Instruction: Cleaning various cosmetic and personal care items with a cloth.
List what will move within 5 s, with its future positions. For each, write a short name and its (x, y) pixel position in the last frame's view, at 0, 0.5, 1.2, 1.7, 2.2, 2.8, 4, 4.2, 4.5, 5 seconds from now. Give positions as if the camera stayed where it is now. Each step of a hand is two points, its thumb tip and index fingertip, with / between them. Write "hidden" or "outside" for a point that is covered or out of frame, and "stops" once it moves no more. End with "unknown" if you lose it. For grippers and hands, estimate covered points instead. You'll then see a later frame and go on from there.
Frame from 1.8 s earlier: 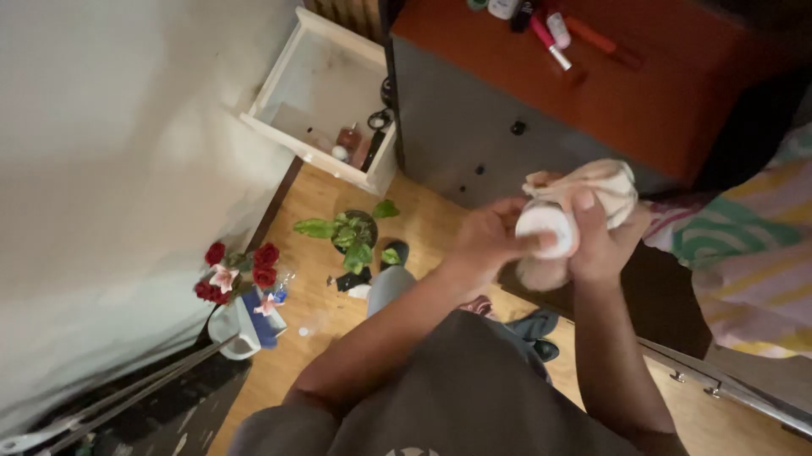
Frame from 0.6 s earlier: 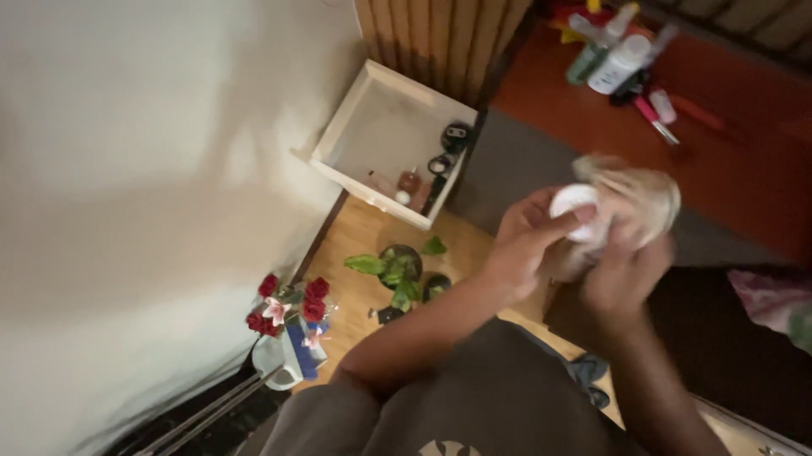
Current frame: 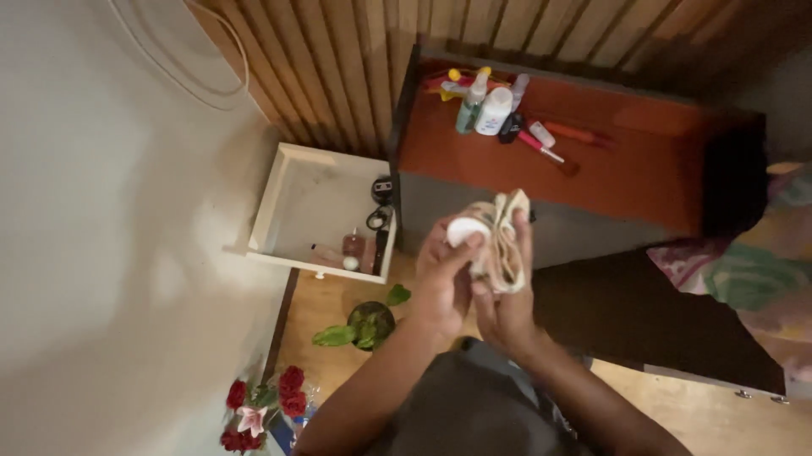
cream striped cloth: (504, 241) (521, 237) (598, 224) (558, 228) (467, 230) (454, 254) (494, 299) (479, 294) (436, 313) (420, 312)
small jar with white lid: (468, 236) (485, 226) (588, 275) (549, 267) (472, 271) hidden hidden hidden (459, 320) (425, 302)
left hand: (491, 231)/(477, 211) (506, 217)/(494, 195) (593, 287)/(568, 243) (548, 286)/(533, 242) (467, 272)/(471, 248) (415, 228)/(419, 249) (462, 263)/(473, 262) (456, 268)/(480, 261) (451, 313)/(452, 298) (404, 296)/(422, 287)
right hand: (503, 266)/(520, 202) (517, 262)/(554, 212) (627, 234)/(604, 215) (590, 234)/(566, 224) (472, 238)/(468, 237) (460, 288)/(464, 273) (487, 324)/(487, 316) (480, 324)/(474, 281) (440, 329)/(433, 286) (427, 335)/(416, 317)

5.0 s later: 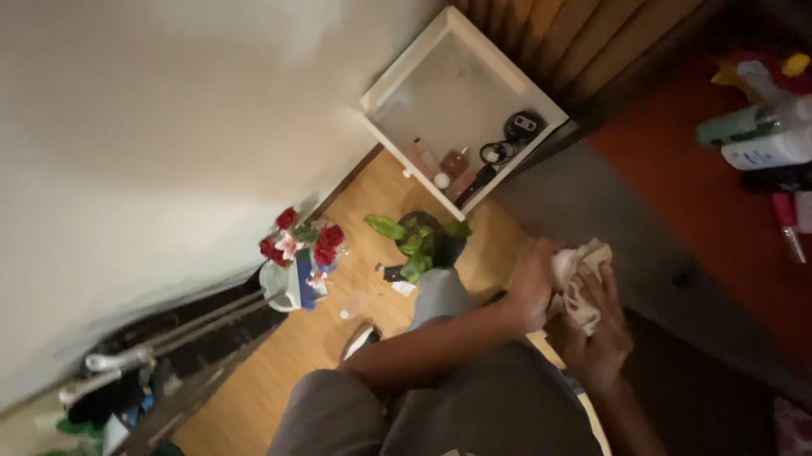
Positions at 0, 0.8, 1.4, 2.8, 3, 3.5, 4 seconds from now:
cream striped cloth: (582, 284) (541, 268) (550, 279) (543, 277) stops
small jar with white lid: (563, 267) (487, 132) (501, 137) (500, 143) (506, 146) (508, 143) hidden
left hand: (550, 249)/(567, 251) (492, 151)/(479, 127) (498, 146)/(503, 133) (496, 146)/(504, 147) (501, 150)/(509, 145) (498, 145)/(506, 137) (512, 147)/(522, 130)
right hand: (573, 308)/(573, 285) (558, 276)/(565, 273) (571, 287)/(570, 296) (560, 283)/(564, 289) (558, 286)/(563, 295) stops

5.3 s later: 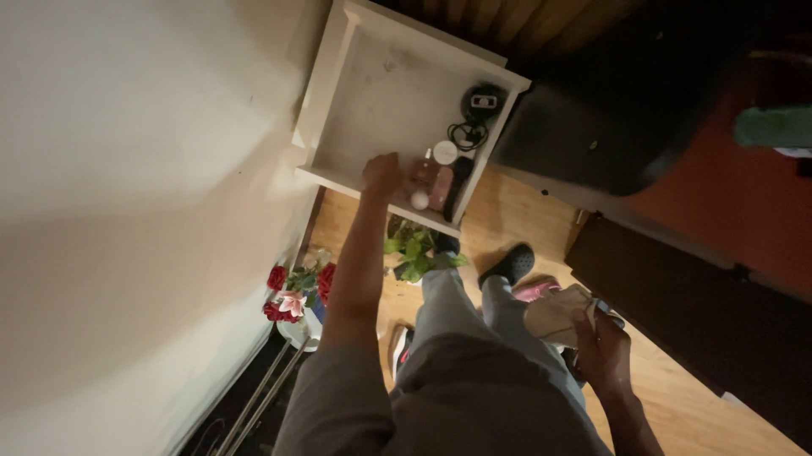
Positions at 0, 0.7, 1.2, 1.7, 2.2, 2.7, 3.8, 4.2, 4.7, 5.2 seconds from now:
cream striped cloth: (558, 315) (577, 319) outside outside outside outside outside (803, 310) outside outside
pink-handled makeup brush: hidden outside outside outside outside outside (787, 243) (770, 263) outside outside
left hand: (396, 166)/(392, 165) (541, 275)/(540, 268) outside outside outside outside (757, 255)/(787, 235) (787, 284)/(781, 264) outside outside
right hand: (579, 317)/(583, 322) (625, 318)/(605, 349) outside outside outside outside outside outside outside outside

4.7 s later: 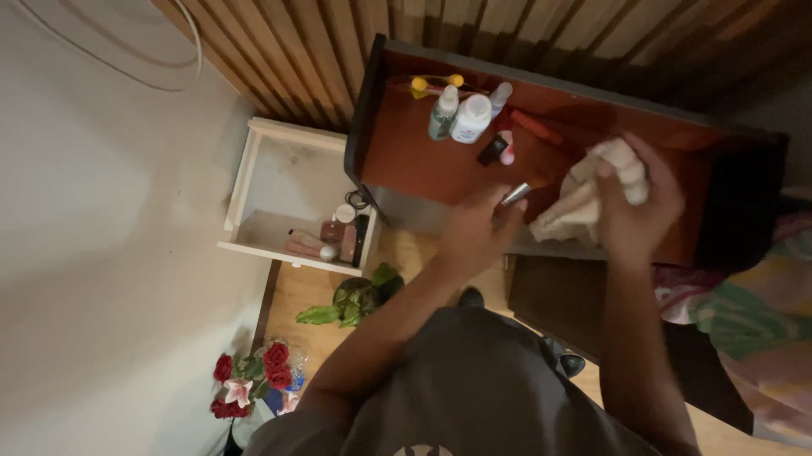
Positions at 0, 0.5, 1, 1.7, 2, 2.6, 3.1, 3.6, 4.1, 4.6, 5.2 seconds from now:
cream striped cloth: (587, 193) (609, 246) (553, 291) (510, 290) (517, 293) (543, 219) (581, 257) (545, 259) (573, 223) (608, 194) (580, 233)
pink-handled makeup brush: (511, 198) (577, 244) (577, 234) (488, 222) (493, 213) (519, 241) (539, 263) (567, 257) (597, 250) (615, 208) hidden
left hand: (519, 208)/(514, 197) (565, 249)/(580, 258) (552, 263)/(559, 246) (496, 199)/(518, 199) (505, 207)/(536, 216) (539, 259)/(546, 254) (528, 281)/(534, 274) (529, 282)/(535, 284) (589, 255)/(593, 285) (606, 223)/(596, 262) (576, 238)/(589, 251)
right hand: (605, 168)/(625, 138) (624, 208)/(633, 203) (531, 255)/(538, 260) (530, 255)/(519, 258) (520, 259)/(520, 252) (515, 245)/(610, 163) (588, 220)/(574, 219) (543, 244)/(555, 242) (585, 242)/(591, 220) (708, 237)/(638, 219) (615, 208)/(591, 225)

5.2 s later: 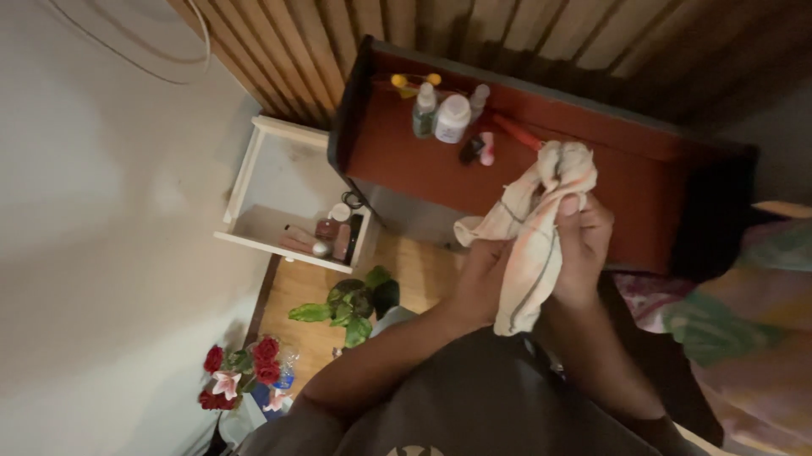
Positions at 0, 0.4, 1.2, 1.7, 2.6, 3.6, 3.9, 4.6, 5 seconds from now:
cream striped cloth: (535, 228) (482, 230) (520, 259) (518, 255) (541, 211) (493, 240) (514, 261) (543, 294) (539, 291)
pink-handled makeup brush: hidden hidden (535, 233) (492, 199) hidden hidden hidden (528, 262) (536, 245)
left hand: (524, 231)/(539, 245) (454, 242)/(472, 260) (448, 279)/(443, 278) (501, 209)/(504, 201) (513, 243)/(519, 233) (472, 242)/(459, 209) (497, 229)/(484, 200) (536, 217)/(538, 223) (525, 212)/(521, 199)
right hand: (568, 203)/(547, 221) (499, 215)/(485, 232) (535, 255)/(510, 265) (518, 258)/(522, 240) (545, 200)/(544, 197) (483, 261)/(478, 268) (514, 272)/(507, 281) (542, 318)/(518, 297) (549, 287)/(530, 240)

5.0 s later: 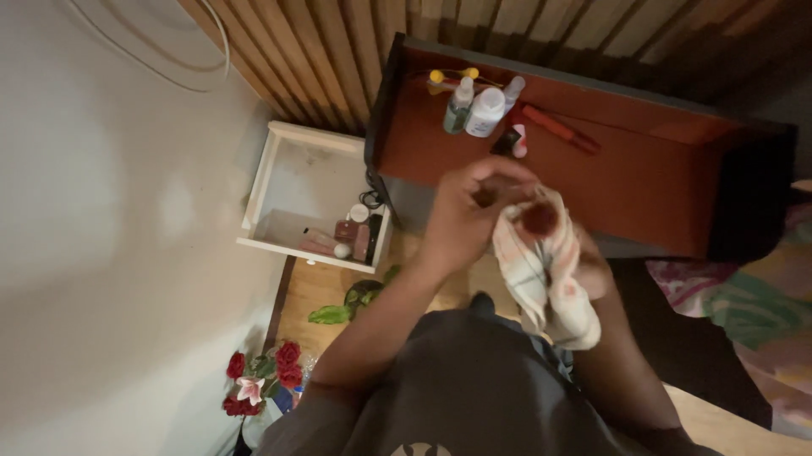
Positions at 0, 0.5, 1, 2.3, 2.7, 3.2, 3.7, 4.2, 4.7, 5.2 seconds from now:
cream striped cloth: (546, 272) (533, 231) (538, 236) (591, 213) (516, 231) (465, 230) (471, 234) (475, 211) (452, 246) (471, 254)
pink-handled makeup brush: (540, 228) (510, 200) (504, 190) (507, 255) (491, 229) (428, 201) (431, 194) (437, 187) (397, 189) (384, 208)
left hand: (529, 188)/(525, 175) (519, 207)/(503, 212) (521, 206)/(521, 199) (496, 276)/(513, 272) (482, 260)/(472, 233) (403, 236)/(408, 217) (402, 220)/(411, 208) (416, 206)/(422, 197) (388, 190)/(402, 190) (377, 201)/(380, 206)
right hand: (554, 270)/(534, 224) (531, 231)/(526, 218) (544, 224)/(543, 222) (606, 191)/(597, 203) (526, 232)/(519, 218) (456, 251)/(456, 243) (455, 245)/(462, 237) (457, 212)/(463, 214) (449, 239)/(450, 232) (474, 248)/(478, 239)

